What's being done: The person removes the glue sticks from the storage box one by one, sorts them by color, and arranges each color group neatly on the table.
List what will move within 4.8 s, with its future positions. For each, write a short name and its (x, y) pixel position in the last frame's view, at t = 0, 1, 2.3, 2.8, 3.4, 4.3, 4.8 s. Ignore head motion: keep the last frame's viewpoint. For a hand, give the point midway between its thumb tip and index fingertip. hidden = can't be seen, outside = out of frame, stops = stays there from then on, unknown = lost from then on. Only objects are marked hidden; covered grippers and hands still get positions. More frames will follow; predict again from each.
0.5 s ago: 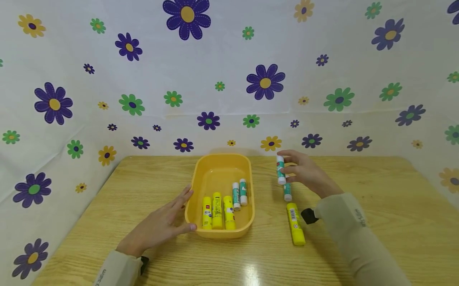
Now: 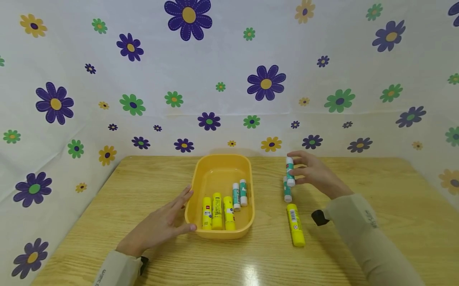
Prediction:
green and white glue stick: (290, 172) (304, 184) (305, 189) stops
right hand: (288, 163) (298, 175) (300, 183) (303, 172) (285, 153) (250, 156) (239, 166)

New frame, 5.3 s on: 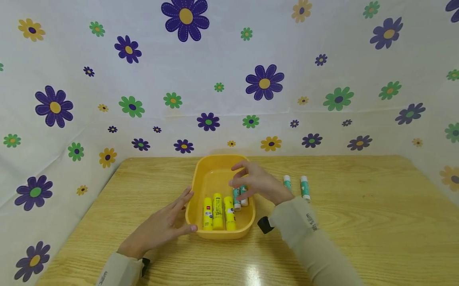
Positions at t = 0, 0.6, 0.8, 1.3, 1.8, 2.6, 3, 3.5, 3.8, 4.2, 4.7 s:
yellow glue stick: (229, 213) (229, 213) (229, 213) (228, 215) (226, 213) (226, 204) (231, 196) (239, 192) (245, 188) (258, 187) (272, 189)
right hand: (232, 176) (226, 185) (225, 188) (220, 197) (220, 208) (221, 195) (226, 186) (235, 180) (241, 177) (252, 175) (266, 177)

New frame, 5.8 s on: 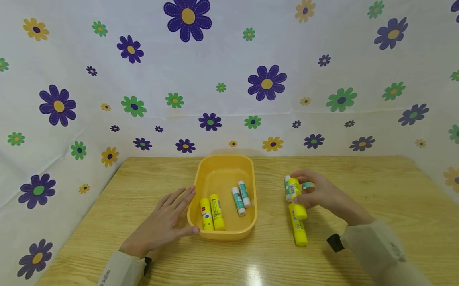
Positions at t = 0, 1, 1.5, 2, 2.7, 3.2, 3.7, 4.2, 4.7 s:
yellow glue stick: (297, 199) (313, 216) (315, 222) stops
right hand: (291, 186) (306, 202) (308, 208) (303, 211) (308, 203) (298, 176) (276, 169) (256, 171) (242, 178)

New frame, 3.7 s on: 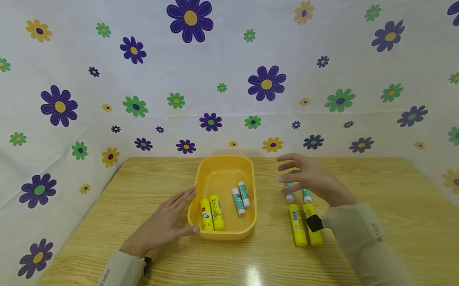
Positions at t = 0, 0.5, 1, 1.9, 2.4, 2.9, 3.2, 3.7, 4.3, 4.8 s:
yellow glue stick: (217, 213) (217, 213) (217, 213) (217, 213) (217, 213) (215, 213) (214, 214) (213, 214) (219, 201) (225, 195)
right hand: (276, 169) (256, 171) (242, 178) (228, 188) (222, 198) (217, 204) (215, 206) (212, 206) (218, 193) (226, 185)

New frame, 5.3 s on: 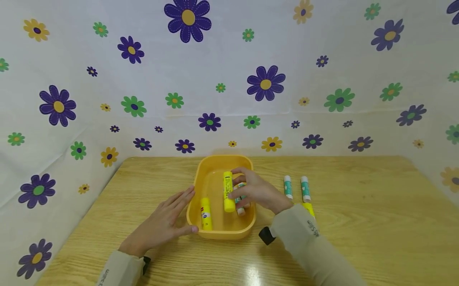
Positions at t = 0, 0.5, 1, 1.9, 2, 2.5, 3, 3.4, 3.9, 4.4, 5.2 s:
yellow glue stick: (229, 191) (240, 187) (256, 186) (276, 192) (279, 192) (294, 193) (308, 198) (320, 201) (328, 212) (329, 221) (320, 222)
right hand: (231, 182) (242, 178) (257, 176) (277, 182) (279, 182) (294, 183) (307, 187) (318, 191) (326, 200) (326, 208) (328, 190)

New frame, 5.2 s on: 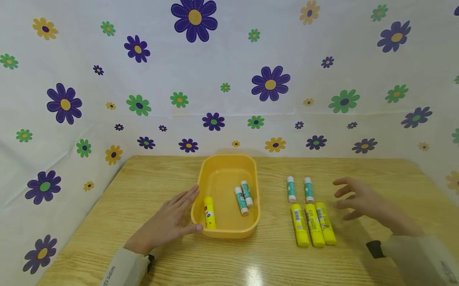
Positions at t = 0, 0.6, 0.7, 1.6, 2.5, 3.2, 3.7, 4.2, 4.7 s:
yellow glue stick with red logo: (209, 213) (209, 213) (209, 213) (209, 213) (209, 213) (209, 213) (208, 213) (206, 211) (211, 203)
right hand: (331, 191) (296, 169) (289, 167) (243, 169) (227, 190) (217, 202) (211, 206) (206, 206) (213, 197)

